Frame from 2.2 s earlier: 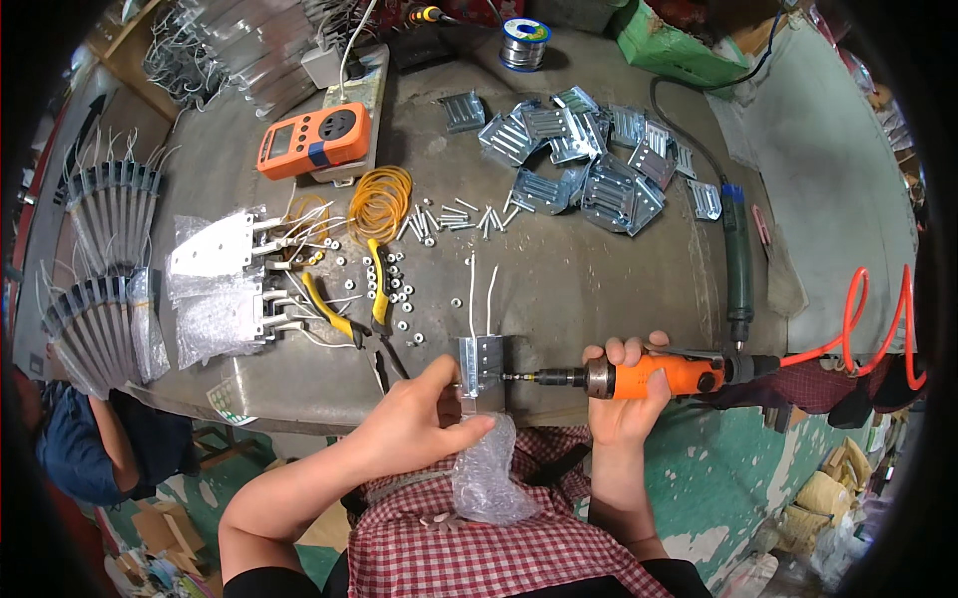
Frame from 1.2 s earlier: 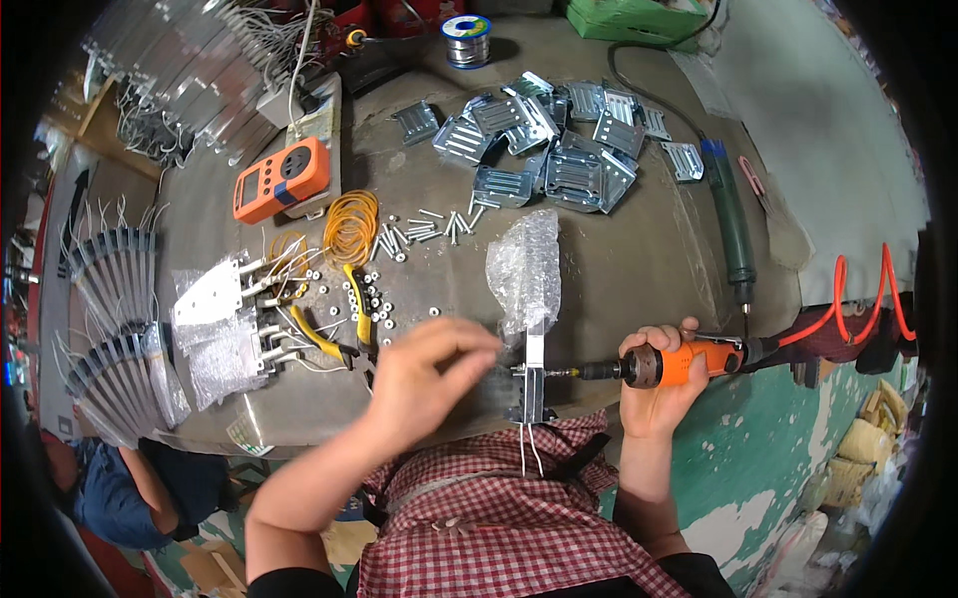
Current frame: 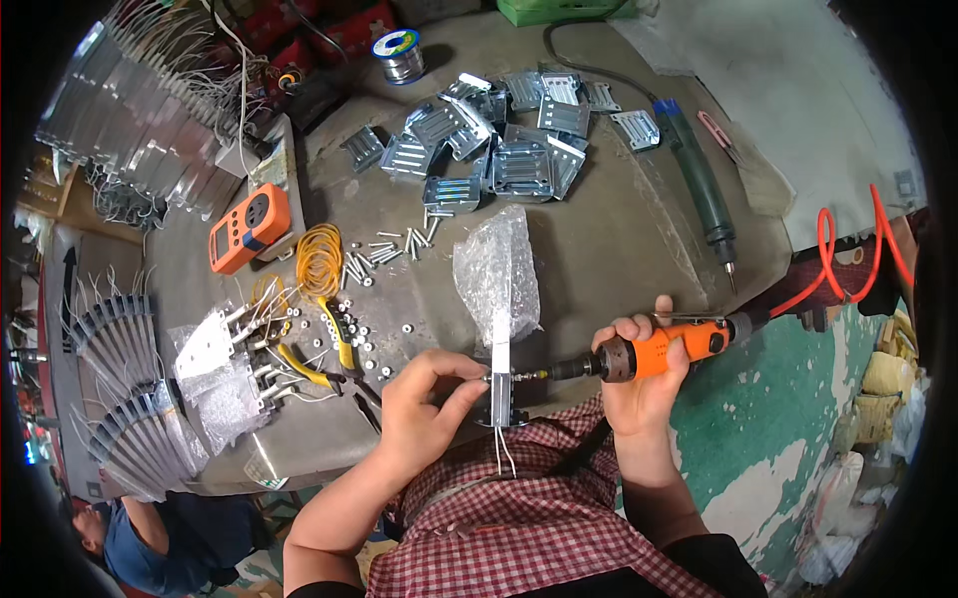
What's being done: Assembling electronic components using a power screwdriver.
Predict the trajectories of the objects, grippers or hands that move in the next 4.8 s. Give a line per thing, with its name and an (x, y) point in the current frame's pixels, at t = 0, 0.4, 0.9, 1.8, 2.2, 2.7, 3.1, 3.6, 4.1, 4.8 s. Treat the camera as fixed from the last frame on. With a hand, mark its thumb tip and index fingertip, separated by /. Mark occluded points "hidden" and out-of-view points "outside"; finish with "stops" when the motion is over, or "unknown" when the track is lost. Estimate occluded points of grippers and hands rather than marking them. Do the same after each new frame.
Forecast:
orange power screwdriver: (654, 353) (657, 355) (657, 355) (638, 181) stops
bubble-wrapped heating plate with wires: (500, 317) (503, 317) (501, 314) (452, 275) (451, 282) (512, 272) (495, 280) (367, 298) (316, 348) (450, 219)
yellow rubber band: hidden hidden hidden hidden hidden hidden (308, 261) (245, 297) (385, 356) (364, 401)
left hand: (480, 386)/(469, 368) (511, 417)/(479, 381) (518, 416)/(480, 383) (428, 333)/(411, 302) (397, 392)/(384, 310) (365, 302)/(364, 290) (305, 271)/(297, 270) (359, 365)/(346, 314) (361, 393)/(376, 367) (267, 450)/(362, 322)
right hand: (686, 345)/(665, 304) (687, 346)/(668, 307) (686, 348)/(671, 313) (484, 394)/(485, 333) (491, 428)/(489, 314) (571, 348)/(563, 284) (541, 325)/(544, 293) (419, 331)/(410, 302) (413, 372)/(399, 351) (469, 328)/(483, 271)

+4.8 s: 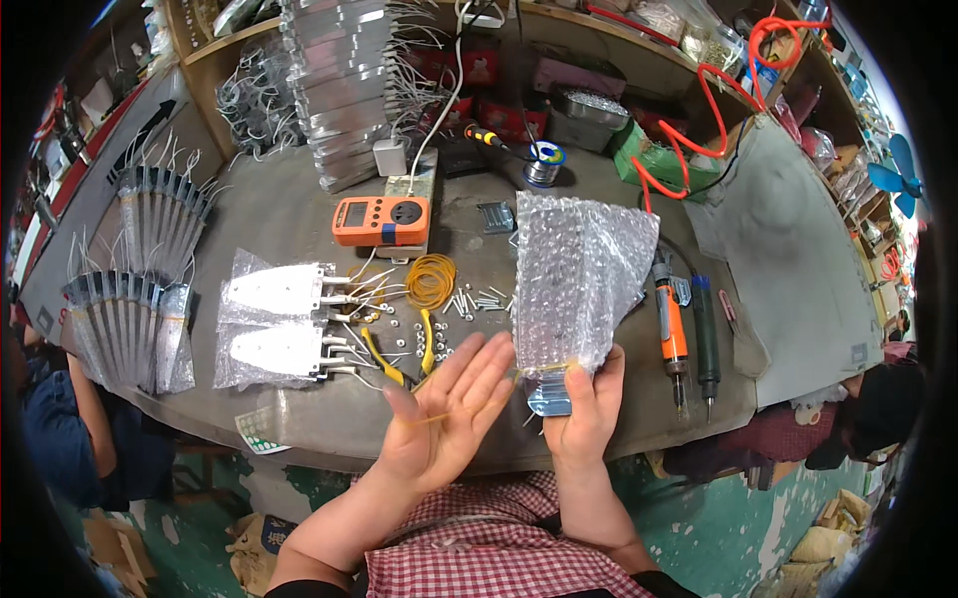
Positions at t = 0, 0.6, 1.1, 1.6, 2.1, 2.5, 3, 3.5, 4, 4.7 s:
bubble-wrapped heating plate with wires: (572, 299) (448, 513) (443, 499) (555, 309) (479, 516) (417, 426) (166, 342) stops
bubble-wrapped heating plate with wires: (275, 353) (275, 353) (275, 353) (275, 353) (275, 353) (275, 353) (275, 353) (275, 353) (276, 377) (270, 411)
ribbed metal bracket: (556, 285) (556, 285) (556, 285) (556, 285) (556, 285) (556, 285) (555, 281) (547, 336) (527, 389) (527, 389)
yellow rubber band: (486, 392) (428, 425) (381, 449) (530, 378) (481, 413) (447, 436) hidden hidden hidden hidden
left hand: (391, 399)/(484, 340) (395, 537)/(459, 497) (335, 395)/(440, 452) (372, 461)/(478, 373) (437, 535)/(478, 499) (413, 450)/(441, 387) (184, 329)/(152, 325) (186, 358)/(165, 348) (290, 418)/(262, 356) (319, 431)/(258, 384)
right hand: (574, 368)/(586, 338) (511, 517)/(505, 488) (522, 459)/(524, 417) (566, 379)/(571, 356) (530, 511)/(530, 487) (475, 412)/(472, 391) (576, 300)/(565, 283) (583, 335)/(580, 327) (563, 389)/(568, 365) (321, 460)/(303, 403)

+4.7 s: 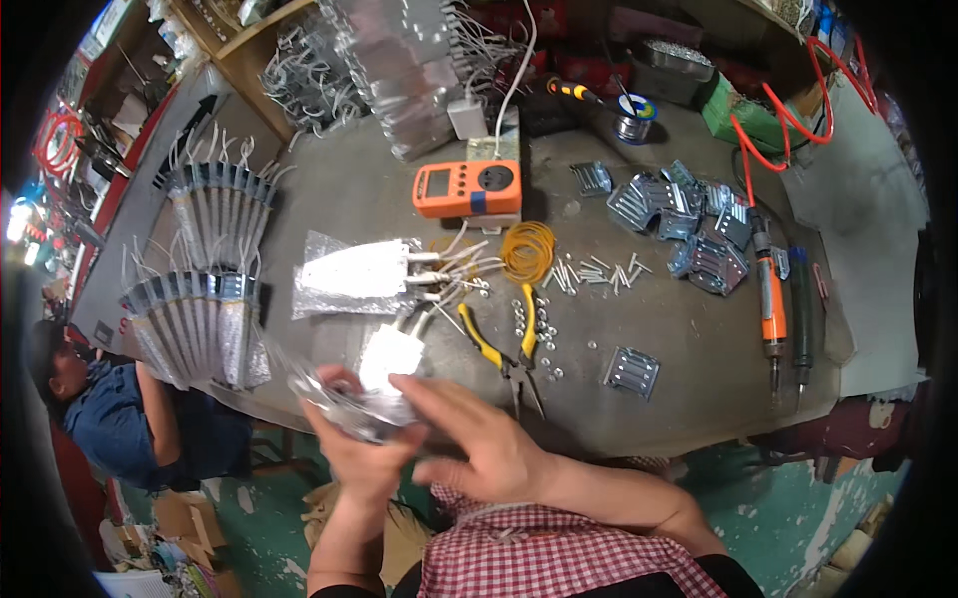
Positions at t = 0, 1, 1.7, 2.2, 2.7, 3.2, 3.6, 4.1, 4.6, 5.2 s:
bubble-wrapped heating plate with wires: (356, 407) (568, 471) (543, 419) (549, 424) (556, 433) (556, 414) (554, 412) (553, 414) (552, 418) (589, 433)
ribbed metal bracket: (633, 371) (591, 424) (544, 356) (548, 359) (569, 370) (550, 341) (543, 339) (549, 343) (545, 348) (597, 357)
left hand: (410, 419)/(343, 372) (586, 437)/(604, 425) (529, 368)/(569, 379) (532, 373)/(570, 383) (558, 407)/(566, 385) (538, 363)/(561, 354) (529, 364)/(552, 352) (539, 367)/(559, 352) (533, 374)/(556, 358) (590, 393)/(585, 356)
right hand: (411, 452)/(393, 395) (612, 401)/(622, 393) (634, 301)/(633, 296) (600, 376)/(599, 365) (588, 390)/(604, 369) (639, 305)/(637, 294) (652, 263)/(652, 255) (639, 253)/(630, 236) (656, 295)/(650, 286) (606, 389)/(610, 371)

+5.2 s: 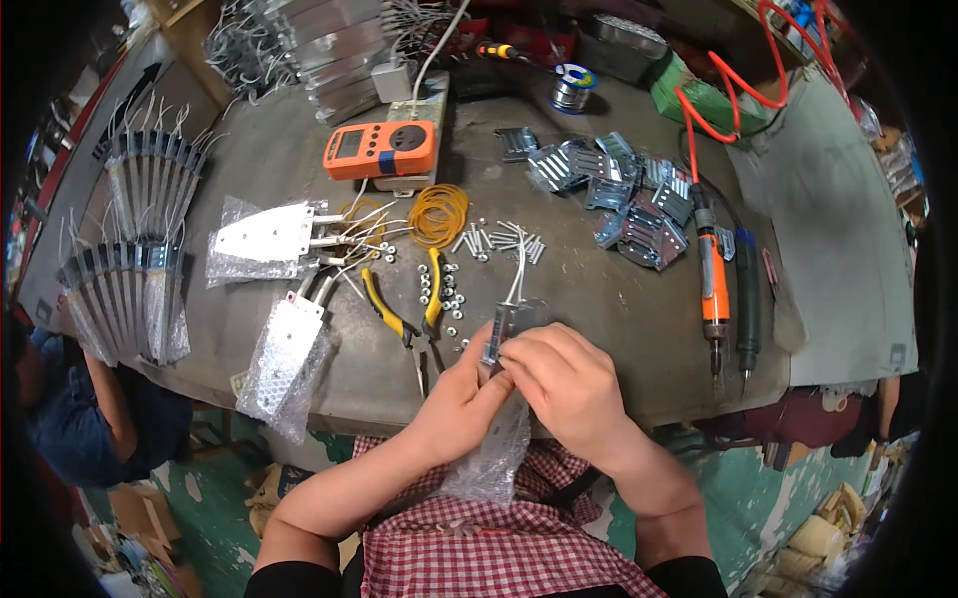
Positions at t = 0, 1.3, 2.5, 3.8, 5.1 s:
orange power screwdriver: (714, 283) (714, 283) (714, 283) (688, 388) (683, 382)
bubble-wrapped heating plate with wires: (497, 411) (614, 415) (534, 438) stops
ribbed metal bracket: (509, 329) (625, 335) (558, 373) (548, 378) (548, 378)
ribbed metal bracket: hidden (566, 358) (542, 370) (529, 375) (534, 371)
left hand: (500, 368)/(497, 329) (558, 347)/(564, 331) (535, 387)/(528, 385) (461, 407)/(478, 389) (510, 407)/(521, 398)
right hand: (515, 364)/(517, 344) (622, 420)/(637, 354) (705, 314)/(731, 276) (715, 400)/(706, 360) (707, 392)/(700, 352)

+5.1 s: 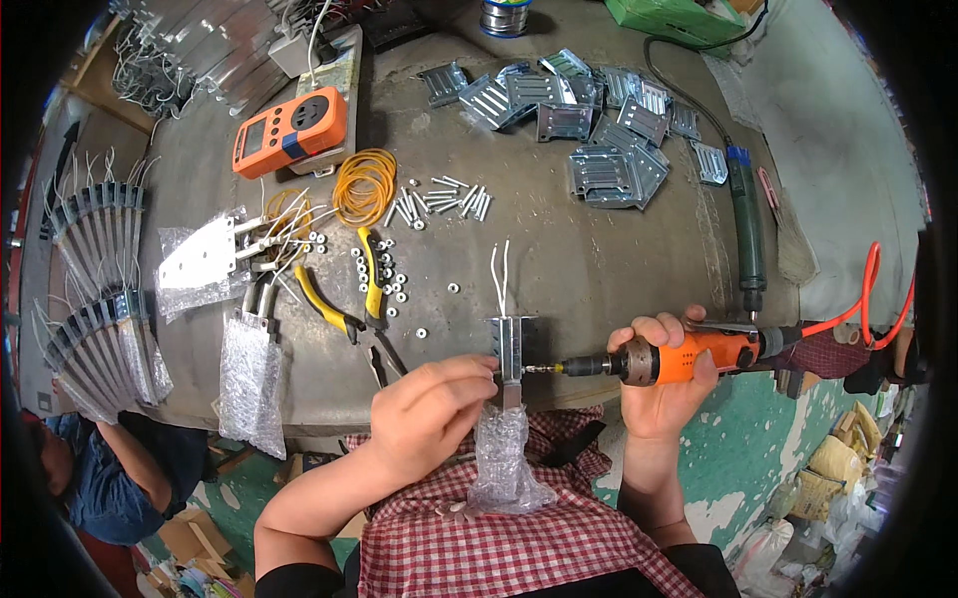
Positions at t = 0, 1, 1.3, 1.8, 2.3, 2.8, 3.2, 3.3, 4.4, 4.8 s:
orange power screwdriver: (677, 357) (665, 354) (662, 353) (662, 348) (660, 353) (689, 361) (650, 357) (649, 356) (670, 359) (666, 359)
bubble-wrapped heating plate with wires: (507, 414) (506, 415) (503, 418) (505, 415) (497, 417) (490, 422) (488, 422) (487, 422) (499, 313) (499, 313)
ribbed metal bracket: (521, 348) (519, 348) (515, 349) (515, 346) (505, 346) (507, 347) (499, 347) (497, 348) (522, 399) (522, 399)
ribbed metal bracket: (500, 347) (499, 348) (496, 347) (495, 344) (487, 346) hidden hidden hidden (499, 400) (499, 400)
left hand: (477, 393)/(483, 386) (480, 376)/(478, 363) (516, 410)/(474, 382) (516, 413)/(480, 385) (519, 421)/(467, 390) (509, 420)/(466, 377) (500, 418)/(461, 378) (498, 420)/(461, 377) (440, 324)/(444, 302) (419, 294)/(421, 283)
right hand: (708, 358)/(698, 306) (695, 351)/(680, 304) (691, 353)/(680, 313) (692, 348)/(677, 307) (693, 350)/(679, 303) (718, 366)/(716, 311) (677, 358)/(672, 310) (673, 354)/(668, 310) (700, 360)/(692, 316) (697, 360)/(687, 314)

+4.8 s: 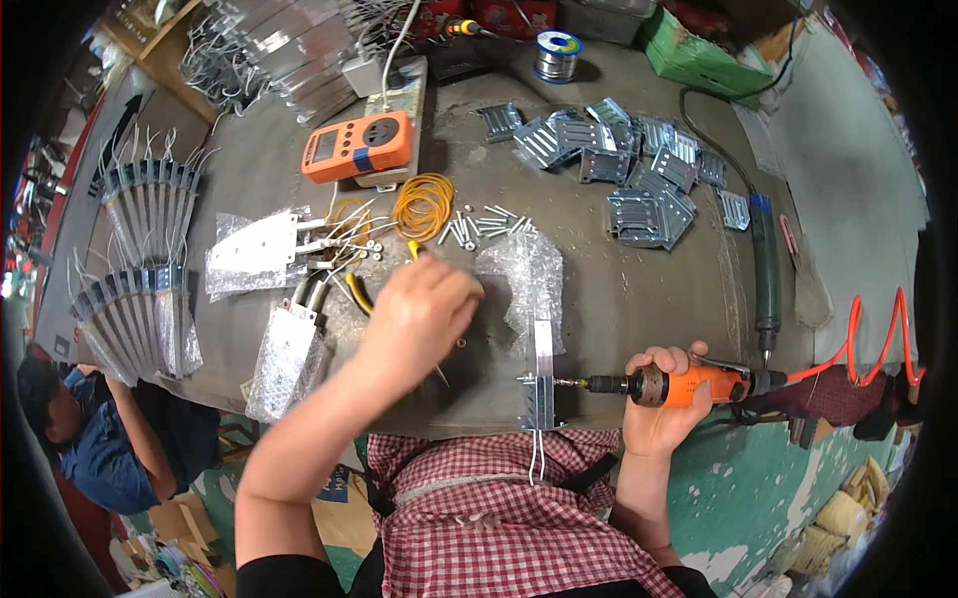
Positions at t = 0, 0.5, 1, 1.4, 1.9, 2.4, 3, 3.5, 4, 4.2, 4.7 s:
orange power screwdriver: (683, 386) (684, 385) (685, 384) (683, 381) (681, 384) (684, 383) (675, 382) (681, 378) (741, 293) (742, 272) (742, 272)
bubble-wrapped heating plate with wires: (539, 326) (539, 326) (542, 328) (542, 325) (545, 328) (549, 326) (538, 326) (542, 322) (509, 311) (512, 294) (487, 285)
ribbed metal bracket: (551, 404) (551, 404) (553, 403) (552, 402) (547, 404) (552, 405) (544, 406) (548, 406) (496, 383) (519, 380) (521, 370)
left hand: (463, 308)/(467, 298) (505, 398)/(501, 388) (511, 393)/(513, 374) (514, 397)/(511, 382) (513, 395)/(509, 380) (517, 396)/(513, 377) (543, 423)/(510, 384) (549, 424)/(511, 386) (484, 343)/(462, 274) (497, 334)/(456, 265) (473, 267)/(478, 222)

